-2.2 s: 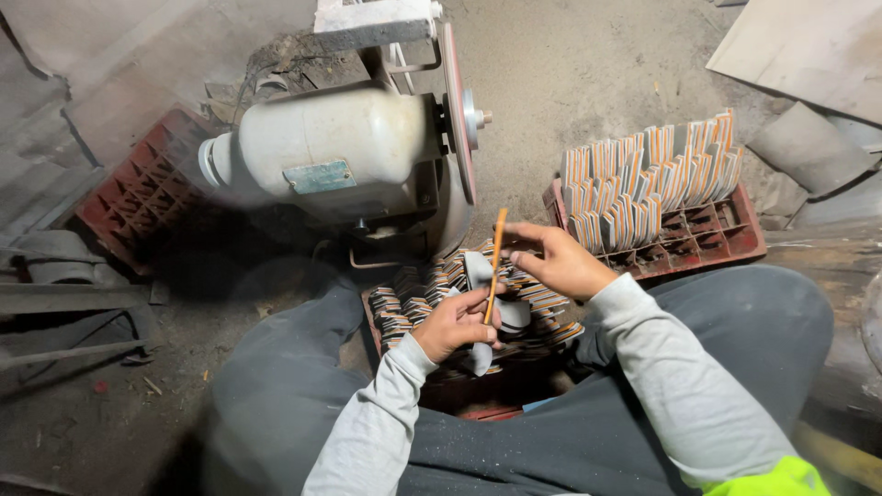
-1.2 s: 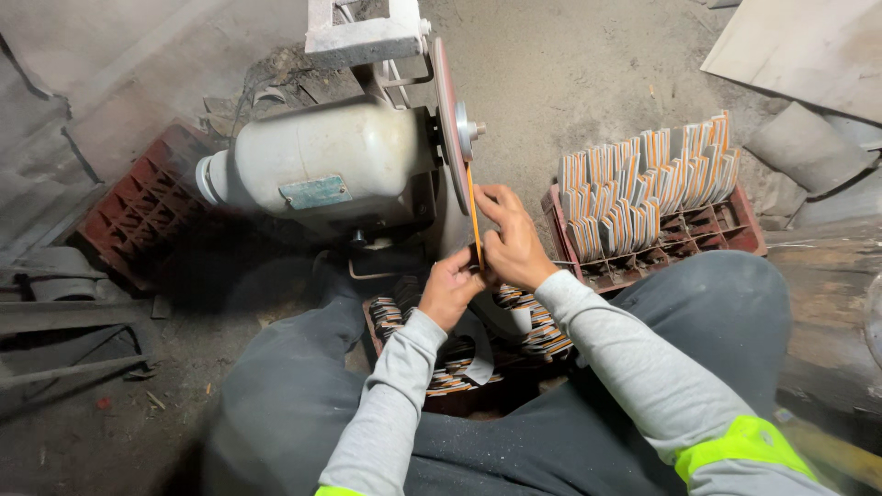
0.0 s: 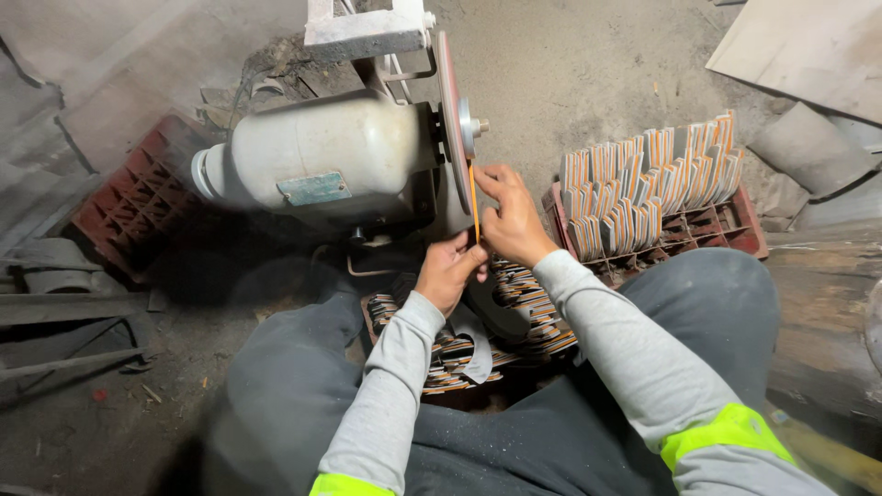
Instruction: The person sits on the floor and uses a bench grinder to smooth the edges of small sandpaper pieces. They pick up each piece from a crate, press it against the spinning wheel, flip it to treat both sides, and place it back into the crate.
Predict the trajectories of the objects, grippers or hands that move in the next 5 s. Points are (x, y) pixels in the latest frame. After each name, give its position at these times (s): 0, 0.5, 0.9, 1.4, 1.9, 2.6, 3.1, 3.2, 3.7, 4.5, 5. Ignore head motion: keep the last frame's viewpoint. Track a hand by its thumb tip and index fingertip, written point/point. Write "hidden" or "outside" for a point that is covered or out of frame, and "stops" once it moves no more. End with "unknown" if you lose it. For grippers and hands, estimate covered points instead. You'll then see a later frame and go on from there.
orange and black curved sandpaper piece: (474, 204) (494, 251) (485, 278) (478, 203) (482, 257) (477, 206) (485, 251) (487, 249) (479, 218) (499, 261) (497, 216)
left hand: (486, 248)/(492, 236) (525, 334)/(503, 300) (494, 304)/(480, 244) (496, 246)/(500, 232) (504, 308)/(502, 285) (503, 250)/(499, 234) (496, 299)/(467, 261) (499, 294)/(471, 256) (507, 273)/(502, 254) (481, 288)/(480, 245) (511, 281)/(497, 246)
right hand: (495, 209)/(475, 169) (511, 296)/(500, 249) (517, 238)/(507, 224) (502, 204)/(474, 169) (509, 258)/(487, 226) (494, 209)/(472, 176) (516, 272)/(494, 253) (515, 265)/(493, 249) (495, 230)/(475, 202) (521, 227)/(510, 244) (504, 242)/(512, 232)

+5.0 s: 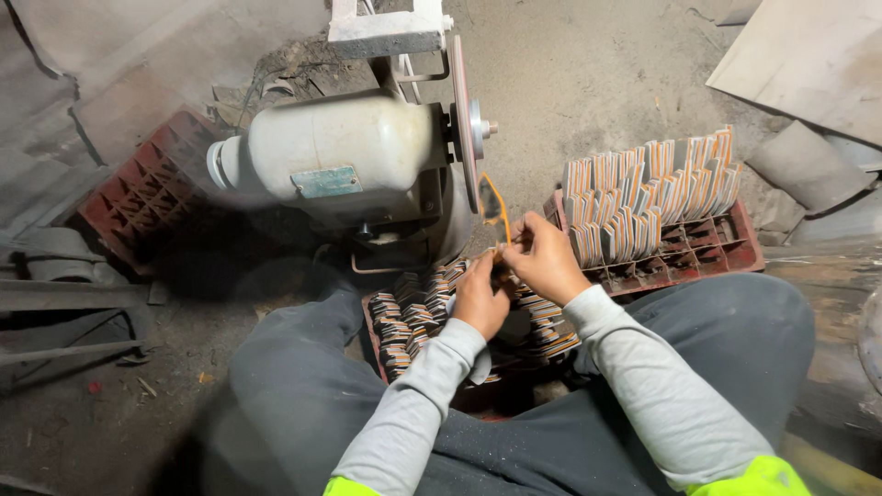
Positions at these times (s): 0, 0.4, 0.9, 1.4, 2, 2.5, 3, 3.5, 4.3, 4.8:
orange and black curved sandpaper piece: (499, 220) (482, 196) (480, 218) (499, 258) (473, 347) (470, 347) (476, 360) stops
white and grey curved sandpaper piece: (505, 322) (505, 322) (505, 322) (505, 322) (482, 293) (480, 296) (498, 298) (482, 210) (493, 238) (483, 236)
left hand: (510, 284)/(498, 249) (498, 236)/(498, 215) (504, 276)/(504, 255) (480, 318)/(484, 279) (462, 316)/(448, 282) (463, 321)/(448, 286) (493, 322)/(503, 317) (494, 247)/(499, 234) (498, 291)/(492, 261) (504, 299)/(504, 278)
right hand: (505, 245)/(513, 236) (505, 200)/(484, 165) (506, 239)/(483, 199) (518, 262)/(508, 246) (477, 327)/(479, 315) (494, 324)/(500, 306) (528, 277)/(508, 261) (501, 201)/(481, 168) (513, 240)/(495, 209) (504, 245)/(484, 211)

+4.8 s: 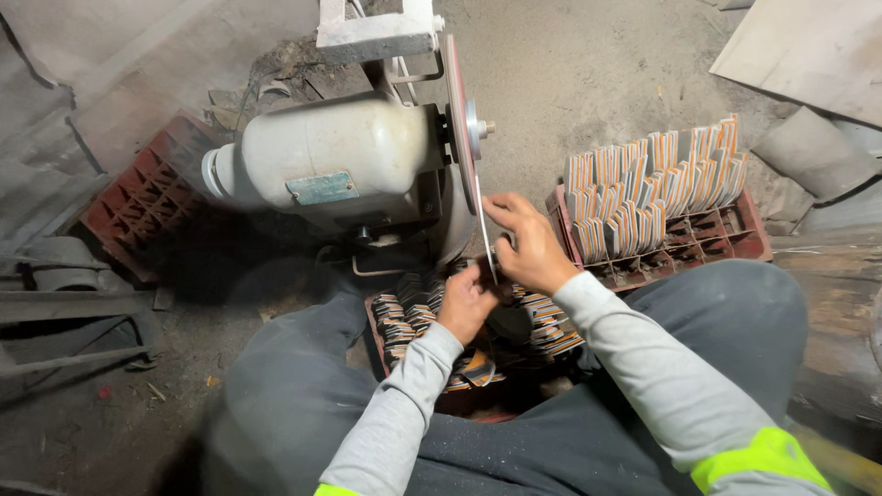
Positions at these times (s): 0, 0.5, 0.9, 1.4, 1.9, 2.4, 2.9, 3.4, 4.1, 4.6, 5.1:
white and grey curved sandpaper piece: (485, 230) (483, 214) (478, 200) (487, 253) (472, 286) (480, 290) (509, 237) (478, 194) (501, 261) (477, 197) (476, 212)
left hand: (508, 294)/(507, 273) (497, 263)/(501, 253) (488, 246)/(494, 237) (505, 302)/(485, 287) (465, 268)/(473, 261) (474, 275)/(471, 264) (511, 290)/(498, 261) (487, 232)/(491, 234) (482, 307)/(470, 271) (488, 235)/(493, 234) (487, 263)/(492, 263)
right hand: (506, 239)/(485, 205) (502, 224)/(483, 180) (497, 205)/(478, 165) (505, 269)/(501, 246) (481, 280)/(467, 292) (483, 285)/(484, 310) (511, 240)/(520, 227) (497, 196)/(479, 158) (539, 266)/(507, 239) (500, 204)/(475, 159) (498, 230)/(475, 184)

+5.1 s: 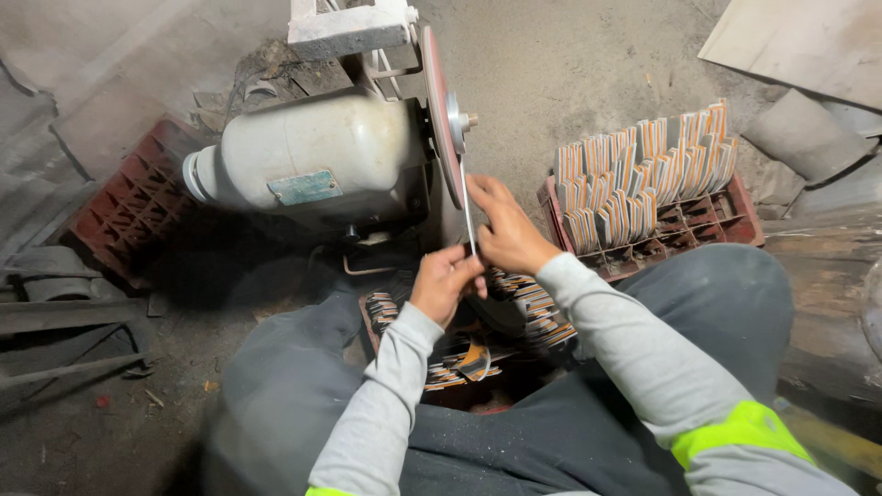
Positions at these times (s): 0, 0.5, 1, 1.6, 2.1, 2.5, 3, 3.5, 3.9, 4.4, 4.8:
white and grey curved sandpaper piece: (467, 211) (475, 274) (474, 291) (487, 258) (481, 242) (469, 209) (468, 209) (482, 237) (468, 205) (475, 260) (469, 213)
left hand: (481, 262)/(487, 261) (466, 291)/(426, 275) (469, 303)/(456, 300) (506, 313)/(467, 237) (505, 306)/(471, 237) (494, 254)/(497, 226) (489, 254)/(494, 239) (511, 295)/(496, 244) (489, 247)/(495, 230) (503, 317)/(467, 263) (495, 258)/(496, 237)
right hand: (492, 227)/(466, 181) (503, 287)/(507, 274) (479, 291)/(491, 287) (504, 241)/(514, 216) (503, 198)/(505, 191) (489, 202)/(466, 172) (491, 211)/(465, 171) (507, 234)/(487, 208) (491, 207)/(463, 170) (509, 256)/(485, 238) (490, 211)/(468, 180)

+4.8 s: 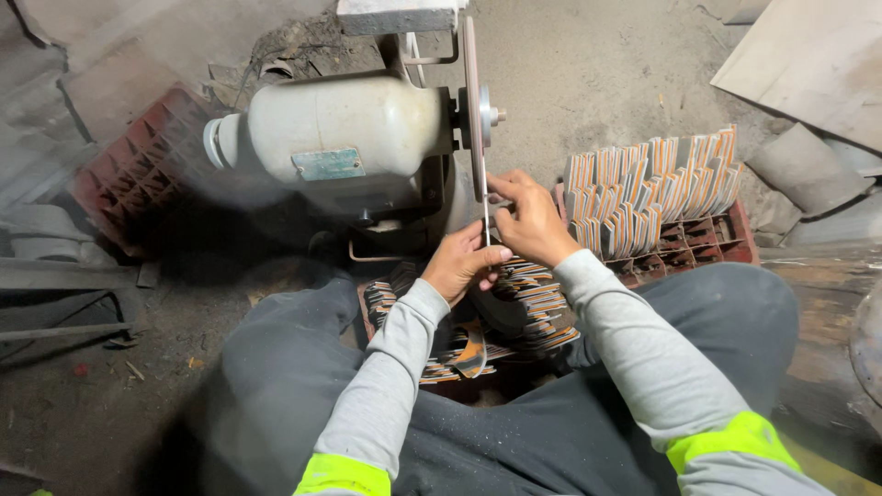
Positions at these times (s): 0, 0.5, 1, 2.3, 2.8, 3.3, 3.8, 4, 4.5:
white and grey curved sandpaper piece: (485, 208) (491, 247) (484, 203) (485, 186) (478, 207) (491, 248) (479, 182) (478, 198) (462, 298)
left hand: (507, 253)/(508, 235) (518, 309)/(505, 257) (505, 243)/(508, 219) (492, 221)/(497, 220) (489, 254)/(496, 254) (485, 297)/(470, 263) (487, 214)/(492, 217) (486, 236)/(494, 233) (441, 300)/(442, 306)
right hand: (505, 209)/(486, 176) (521, 249)/(501, 225) (509, 207)/(484, 171) (508, 187)/(489, 149) (500, 220)/(482, 177) (530, 249)/(502, 219) (498, 185)/(481, 147) (498, 206)/(479, 163) (484, 301)/(493, 296)

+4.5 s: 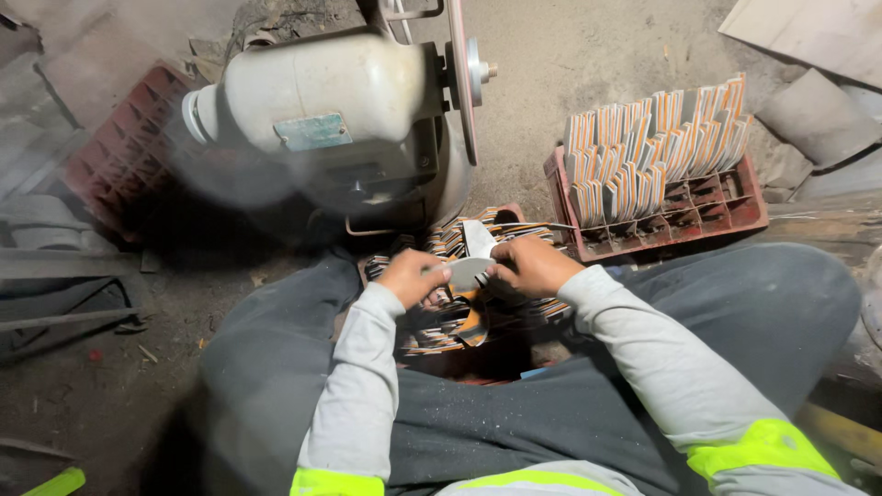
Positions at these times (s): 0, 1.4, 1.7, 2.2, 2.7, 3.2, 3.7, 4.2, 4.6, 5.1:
orange and black curved sandpaper piece: (471, 314) (459, 263) (455, 257) (463, 254) (535, 200) (705, 157) (667, 171) hidden hidden hidden
white and grey curved sandpaper piece: (469, 271) (459, 259) (456, 254) (464, 250) (534, 198) (700, 157) (664, 171) hidden hidden hidden
left hand: (447, 274)/(449, 280) (421, 230)/(432, 223) (433, 231)/(438, 211) (446, 231)/(454, 214) (502, 241)/(473, 214) (502, 261)/(495, 240) (497, 268)/(492, 251) (469, 245)/(460, 226) (466, 253)/(457, 233) (472, 255)/(461, 233)
right hand: (491, 273)/(501, 267) (483, 278)/(462, 249) (479, 277)/(460, 240) (485, 274)/(470, 236) (553, 222)/(559, 214) (702, 174)/(711, 161) (661, 189)/(672, 178) (605, 169)/(608, 162) (572, 227)/(558, 206) (570, 217)/(554, 198)

